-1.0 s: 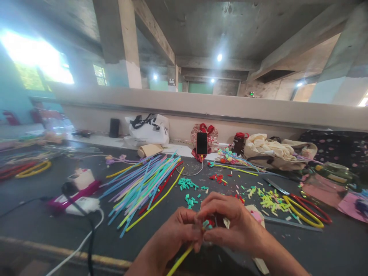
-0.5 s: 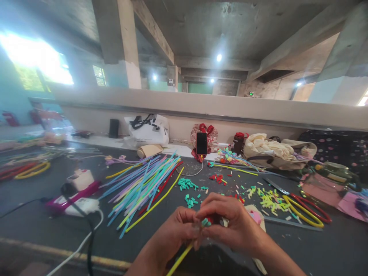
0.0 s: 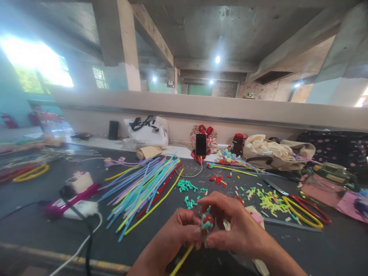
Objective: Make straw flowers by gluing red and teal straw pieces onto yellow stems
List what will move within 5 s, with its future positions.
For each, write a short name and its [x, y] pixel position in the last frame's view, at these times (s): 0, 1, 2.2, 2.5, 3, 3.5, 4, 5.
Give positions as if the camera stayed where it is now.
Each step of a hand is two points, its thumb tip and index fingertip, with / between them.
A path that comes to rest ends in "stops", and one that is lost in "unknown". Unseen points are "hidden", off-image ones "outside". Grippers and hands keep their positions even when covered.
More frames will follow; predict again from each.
yellow straw stem with red and teal flower: [188, 252] [189, 253] [190, 248] [191, 248] [170, 233] [171, 240] [169, 238] [172, 241]
left hand: [204, 232]/[202, 234] [208, 232]/[204, 240] [206, 236]/[199, 236] [207, 228]/[200, 230] [178, 200]/[174, 202] [180, 203]/[180, 206] [180, 203]/[179, 206] [182, 204]/[181, 210]
right hand: [205, 246]/[198, 208] [208, 231]/[202, 225] [205, 235]/[200, 222] [205, 238]/[200, 213] [212, 199]/[208, 200] [205, 190]/[205, 193] [197, 189]/[197, 186] [197, 203]/[196, 203]

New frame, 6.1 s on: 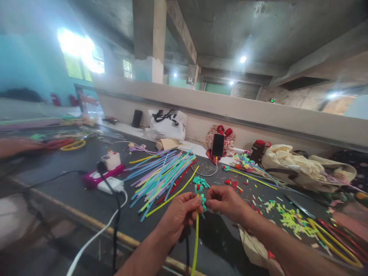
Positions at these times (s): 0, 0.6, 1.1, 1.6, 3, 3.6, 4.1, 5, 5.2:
yellow straw stem with red and teal flower: [197, 229] [198, 225] [198, 225] [199, 224] [195, 233] [192, 241] [188, 234] [194, 231] [194, 231]
pink hot glue gun: [274, 261] [274, 261] [274, 261] [274, 261] [274, 261] [274, 261] [274, 261] [282, 218] [278, 213]
beige paper mat: [254, 249] [254, 249] [254, 249] [254, 249] [254, 249] [254, 249] [254, 249] [256, 231] [253, 229]
left hand: [204, 199]/[200, 204] [204, 198]/[200, 204] [204, 199]/[200, 207] [205, 199]/[200, 204] [204, 201]/[200, 206] [205, 209]/[200, 212] [200, 199]/[194, 202] [205, 203]/[198, 209] [205, 203]/[198, 208]
right hand: [209, 204]/[210, 205] [204, 199]/[207, 206] [206, 204]/[204, 206] [204, 201]/[208, 207] [208, 198]/[208, 202] [221, 238]/[211, 204] outside [285, 237]/[281, 229] [281, 231]/[275, 228]

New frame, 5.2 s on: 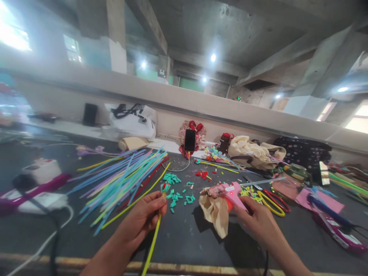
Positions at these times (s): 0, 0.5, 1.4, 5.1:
yellow straw stem with red and teal flower: [156, 230] [199, 241] [195, 228] [184, 226]
pink hot glue gun: [232, 193] [216, 194] [237, 175] [222, 215]
beige paper mat: [216, 211] [219, 225] [208, 217] [208, 217]
left hand: [169, 199]/[162, 206] [213, 231]/[212, 231] [207, 209]/[203, 212] [188, 189]/[184, 196]
right hand: [235, 207]/[233, 206] [223, 204]/[223, 208] [231, 184]/[233, 181] [228, 215]/[228, 214]

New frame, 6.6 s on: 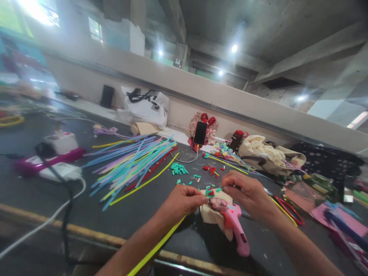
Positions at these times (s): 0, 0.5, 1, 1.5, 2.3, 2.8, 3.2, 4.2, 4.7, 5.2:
yellow straw stem with red and teal flower: [173, 230] [174, 231] [174, 231] [174, 230] [171, 230] [171, 229] [186, 219] [187, 214] [187, 215] [190, 208]
left hand: [209, 200]/[204, 207] [207, 205]/[202, 213] [207, 206]/[203, 213] [208, 206]/[203, 213] [206, 203]/[205, 211] [207, 202]/[205, 208] [205, 191]/[203, 194] [203, 191]/[202, 197] [206, 190]/[206, 196] [196, 185]/[195, 183]
right hand: [225, 189]/[226, 196] [218, 196]/[219, 202] [216, 197]/[215, 201] [215, 196]/[214, 200] [215, 194]/[214, 198] [215, 194]/[213, 199] [223, 189]/[217, 183] [209, 186]/[206, 184] [208, 185]/[205, 185] [193, 202]/[191, 203]

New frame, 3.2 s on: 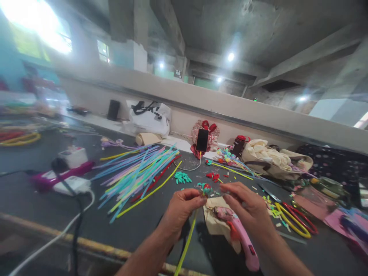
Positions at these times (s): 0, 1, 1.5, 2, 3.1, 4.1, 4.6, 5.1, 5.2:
yellow straw stem with red and teal flower: [191, 229] [192, 224] [192, 225] [194, 217] [202, 223] [195, 224] [169, 231] [169, 235] [169, 235]
left hand: [208, 199]/[207, 202] [207, 200]/[207, 206] [209, 199]/[210, 204] [199, 194]/[199, 192] [206, 198]/[203, 204] [204, 197]/[199, 202] [178, 194]/[176, 198] [180, 196]/[177, 200] [180, 196]/[178, 201]
right hand: [227, 197]/[220, 191] [212, 194]/[209, 192] [211, 193]/[208, 193] [197, 211]/[195, 212] [199, 212]/[198, 224] [222, 221]/[215, 220] [220, 193]/[220, 198] [198, 190]/[192, 192] [197, 191]/[193, 193]

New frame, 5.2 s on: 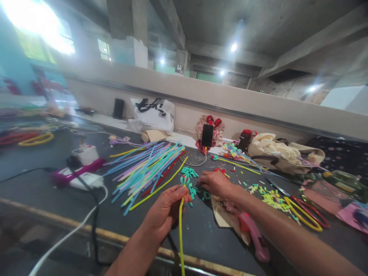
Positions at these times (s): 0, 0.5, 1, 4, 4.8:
yellow straw stem with red and teal flower: [181, 227] [183, 226] [183, 227] [184, 236] [181, 241]
short teal straw piece: hidden [208, 182] [191, 187] hidden hidden
right hand: [205, 186]/[200, 187] [209, 177]/[207, 177] [194, 185]/[193, 185] [217, 232]/[209, 217] unknown

